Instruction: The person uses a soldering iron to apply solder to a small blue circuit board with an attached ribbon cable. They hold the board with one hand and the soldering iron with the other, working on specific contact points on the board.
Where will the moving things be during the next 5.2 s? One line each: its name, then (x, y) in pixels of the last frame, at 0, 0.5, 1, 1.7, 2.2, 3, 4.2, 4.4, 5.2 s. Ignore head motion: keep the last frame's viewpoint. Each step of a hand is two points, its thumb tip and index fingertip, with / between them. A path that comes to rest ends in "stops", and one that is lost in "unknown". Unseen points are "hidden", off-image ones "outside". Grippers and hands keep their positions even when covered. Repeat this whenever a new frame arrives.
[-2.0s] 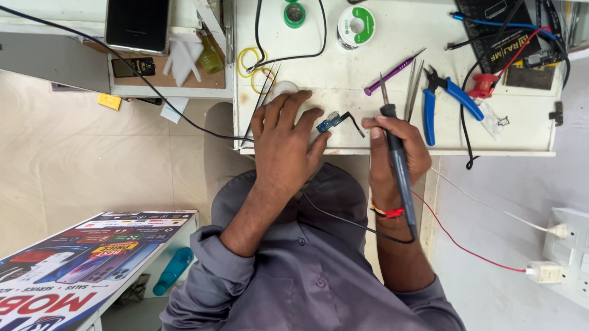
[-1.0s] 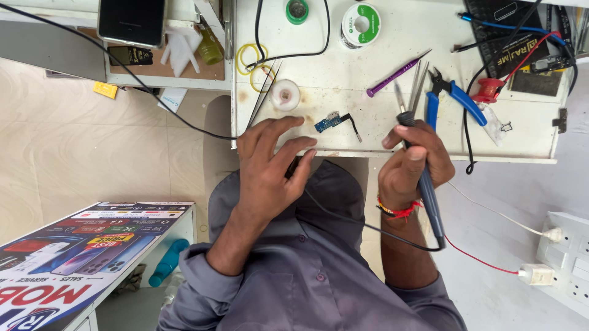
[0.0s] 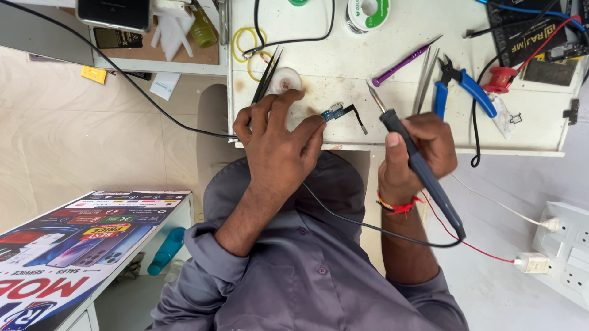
grey soldering iron: (418, 164) (428, 174) (402, 174) (424, 126) (415, 107) (413, 101) (414, 101) (413, 101) (433, 112)
right hand: (394, 133)/(407, 129) (416, 153)/(435, 146) (383, 164)/(404, 133) (403, 86)/(404, 79) (385, 76)/(398, 66) (384, 72)/(396, 63) (384, 72)/(395, 62) (383, 71)/(393, 64) (443, 103)/(419, 102)

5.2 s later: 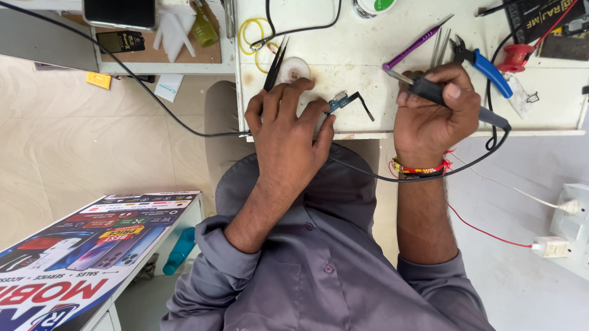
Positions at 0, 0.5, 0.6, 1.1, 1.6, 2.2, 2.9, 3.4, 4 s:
grey soldering iron: (446, 97) (448, 157) (448, 156) (430, 149) (409, 158) (404, 156) (405, 158) stops
left hand: (329, 121)/(320, 108) (326, 117)/(322, 110) (325, 116)/(322, 111) (329, 115)/(320, 99) (325, 111)/(319, 100) stops
right hand: (456, 88)/(431, 88) (471, 152)/(437, 155) (463, 153)/(435, 144) (393, 124)/(408, 115) (366, 122)/(383, 118) (359, 121)/(376, 116) (361, 122)/(377, 118) (364, 123)/(379, 117) (366, 121)/(383, 118)

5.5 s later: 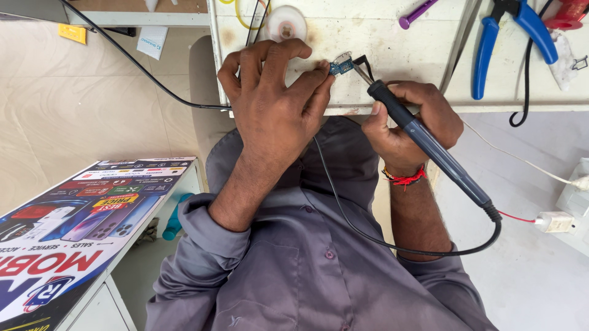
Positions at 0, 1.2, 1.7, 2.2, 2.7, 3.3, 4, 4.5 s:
grey soldering iron: (421, 136) (472, 31) (471, 32) (470, 32) (471, 33) (475, 34) (471, 32) (471, 29)
right hand: (375, 94)/(395, 90) (416, 0)/outside outside outside (411, 0)/outside (416, 1)/outside outside outside

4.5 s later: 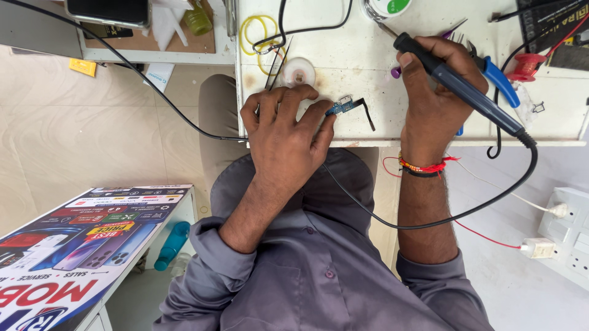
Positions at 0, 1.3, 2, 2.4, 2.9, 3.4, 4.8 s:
grey soldering iron: (452, 81) (443, 81) (445, 83) (450, 79) (451, 80) (467, 108) (408, 174)
right hand: (403, 54)/(417, 44) (396, 55)/(409, 40) (399, 56)/(410, 42) (401, 55)/(414, 42) (400, 58)/(412, 45) (451, 110)/(443, 92) (369, 137)/(384, 129)

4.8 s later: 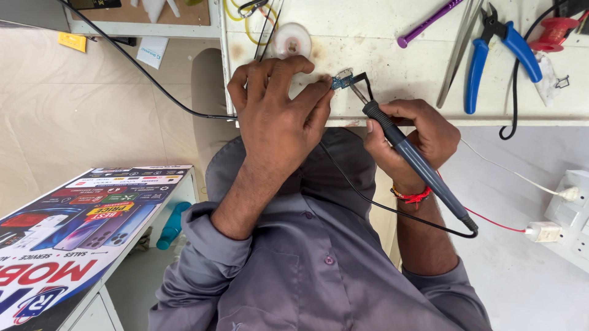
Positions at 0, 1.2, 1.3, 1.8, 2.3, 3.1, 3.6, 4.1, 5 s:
grey soldering iron: (411, 154) (427, 156) (430, 156) (436, 152) (434, 144) (428, 147) (412, 158) stops
small blue circuit board with ribbon cable: (342, 81) (342, 80) (341, 81) (357, 106) (398, 193) (340, 75) (334, 77) stops
left hand: (329, 91)/(322, 85) (328, 93)/(321, 79) (328, 93)/(321, 82) (334, 113)/(333, 109) (354, 192)/(376, 193) (333, 100)/(317, 84) (321, 87)/(313, 75) stops
right hand: (370, 115)/(387, 106) (399, 115)/(417, 106) (411, 118)/(426, 109) (421, 112)/(444, 104) (417, 106)/(442, 106) (414, 110)/(438, 106) (384, 121)/(405, 112) (370, 123)/(387, 113) (360, 122)/(378, 114)

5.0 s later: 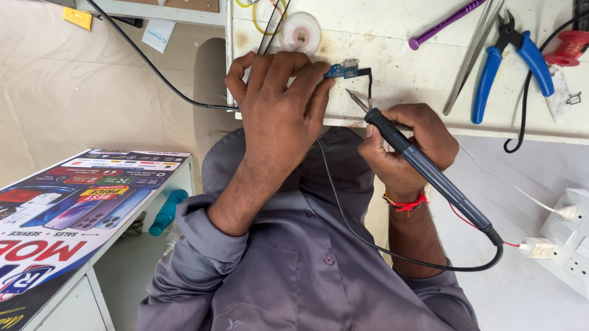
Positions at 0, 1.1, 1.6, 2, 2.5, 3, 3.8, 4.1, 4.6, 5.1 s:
grey soldering iron: (420, 162) (414, 172) (414, 173) (418, 168) (443, 144) (439, 157) (377, 191) (369, 192) (421, 179) (461, 142)
right hand: (368, 121)/(387, 114) (379, 133)/(388, 117) (377, 132)/(386, 118) (375, 127)/(392, 116) (386, 103)/(401, 112) (384, 109)/(402, 125) (354, 152)/(373, 154) (351, 157)/(369, 159) (389, 144)/(413, 131) (389, 115)/(404, 112)

